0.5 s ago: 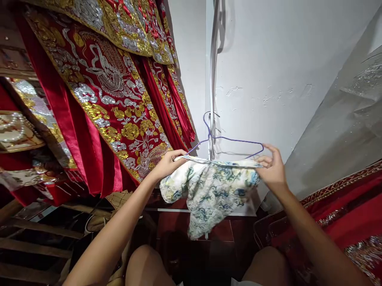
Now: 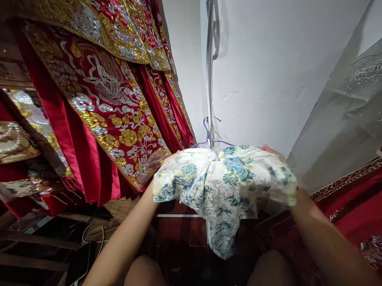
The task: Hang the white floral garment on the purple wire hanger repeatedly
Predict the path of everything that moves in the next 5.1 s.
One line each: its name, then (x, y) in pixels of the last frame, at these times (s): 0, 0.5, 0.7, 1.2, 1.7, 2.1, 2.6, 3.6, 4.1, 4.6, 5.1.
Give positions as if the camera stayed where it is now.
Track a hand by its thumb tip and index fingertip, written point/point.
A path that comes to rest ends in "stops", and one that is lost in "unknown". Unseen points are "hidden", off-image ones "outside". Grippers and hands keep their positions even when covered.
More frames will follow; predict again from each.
white floral garment: (211, 193) (211, 190) (218, 180) (179, 249) (207, 186) (207, 195) (197, 193) (212, 188) (212, 188) (209, 183) (222, 219)
purple wire hanger: (212, 152) (210, 151) (191, 147) (173, 208) (227, 143) (210, 154) stops

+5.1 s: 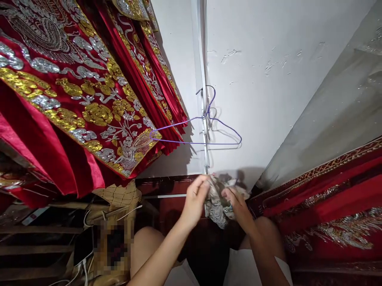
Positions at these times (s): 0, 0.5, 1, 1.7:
white floral garment: (220, 200) (217, 223) (208, 190) (206, 183)
purple wire hanger: (202, 131) (202, 131) (202, 131) (220, 135)
left hand: (209, 181)/(213, 186) (212, 209)/(211, 213) (182, 187)/(180, 193) (183, 143)/(194, 131)
right hand: (223, 193)/(224, 201) (216, 201)/(221, 209) (219, 151)/(213, 143) (244, 158)/(241, 141)

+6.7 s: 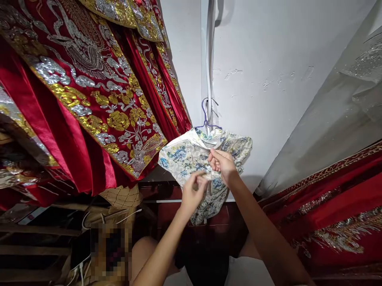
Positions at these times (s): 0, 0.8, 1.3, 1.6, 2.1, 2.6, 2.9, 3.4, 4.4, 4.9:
white floral garment: (206, 168) (204, 174) (199, 162) (213, 172) (219, 182) (205, 215) (211, 222) (208, 189) (204, 183) (220, 179)
purple wire hanger: (207, 132) (207, 132) (207, 132) (207, 132) (207, 132) (207, 132) (207, 132) (207, 132) (215, 137) (214, 134)
left hand: (205, 181)/(206, 174) (197, 145)/(197, 150) (147, 141)/(151, 144) (184, 174)/(186, 179) (211, 182)/(212, 188) (209, 199)/(211, 184) (203, 219)/(197, 221) (172, 186)/(170, 190) (182, 140)/(188, 137) (182, 142)/(186, 139)
right hand: (209, 144)/(210, 160) (207, 153)/(204, 161) (210, 167)/(216, 175) (230, 183)/(232, 192) (222, 187)/(221, 194) (202, 195)/(207, 201) (212, 201)/(217, 199) (222, 154)/(216, 150) (228, 158)/(225, 151) (244, 144)/(252, 129)

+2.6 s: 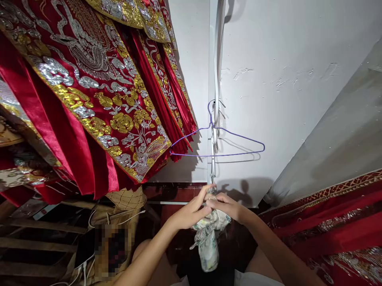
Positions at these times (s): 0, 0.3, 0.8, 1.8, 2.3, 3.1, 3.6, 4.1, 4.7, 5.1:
white floral garment: (210, 226) (216, 234) (213, 197) (210, 191) (227, 187) (229, 180) (228, 217) (193, 244) (214, 180) (214, 179)
purple wire hanger: (215, 141) (215, 141) (215, 141) (223, 142) (221, 138) (221, 134) (209, 166) (228, 180) (219, 142) (219, 143)
left hand: (214, 209)/(217, 191) (207, 230)/(201, 231) (175, 190)/(174, 195) (188, 144)/(193, 141) (187, 145)/(192, 142) (211, 118)/(209, 124) (199, 143)/(198, 148) (225, 146)/(228, 147) (172, 145)/(172, 145) (199, 180)/(197, 178)
right hand: (207, 204)/(212, 211) (217, 211)/(223, 210) (229, 160)/(223, 154) (236, 164)/(232, 156) (254, 150)/(263, 134) (256, 138)/(243, 147) (216, 161)/(208, 153) (238, 158)/(231, 156) (232, 129)/(225, 127) (219, 179)/(214, 173)

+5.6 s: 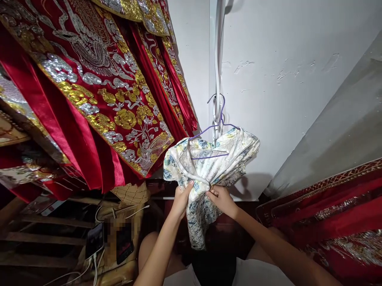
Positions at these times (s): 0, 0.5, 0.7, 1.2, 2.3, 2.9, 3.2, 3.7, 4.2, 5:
white floral garment: (206, 175) (213, 169) (220, 167) (219, 168) (219, 188) (224, 217) (216, 199) (216, 183) (220, 186) (235, 177)
purple wire hanger: (215, 139) (215, 139) (215, 139) (215, 139) (215, 139) (215, 139) (215, 139) (234, 143) (241, 144) (232, 140)
left hand: (194, 180)/(194, 177) (214, 205)/(212, 202) (215, 201)/(214, 207) (219, 182)/(221, 179) (194, 171)/(193, 176) (217, 190)/(217, 197) (199, 192)/(190, 200) (181, 163)/(182, 167) (196, 146)/(199, 146) (196, 139)/(202, 138)
right hand: (205, 192)/(210, 197) (210, 199)/(213, 208) (218, 186)/(220, 195) (224, 141)/(224, 148) (226, 188)/(230, 197) (222, 191)/(220, 190) (226, 157)/(218, 146) (245, 165)/(237, 162) (251, 168)/(243, 165) (271, 155)/(275, 146)

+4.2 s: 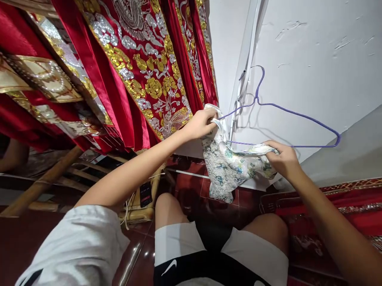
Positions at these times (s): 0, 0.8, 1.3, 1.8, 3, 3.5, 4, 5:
white floral garment: (230, 165) (247, 160) (242, 158) (248, 174) (181, 163) (181, 158) (199, 160) (230, 152)
purple wire hanger: (263, 125) (252, 122) (247, 117) (245, 130) (197, 115) (187, 114) (209, 121) (235, 118)
left hand: (213, 124)/(217, 125) (215, 118)/(221, 117) (207, 115)/(203, 115) (223, 116)/(220, 119) (94, 125)/(151, 104) (138, 132)/(141, 124) (167, 119)/(167, 120) (224, 156)/(221, 154)
right hand: (266, 154)/(258, 151) (293, 144)/(300, 136) (286, 123)/(283, 128) unknown

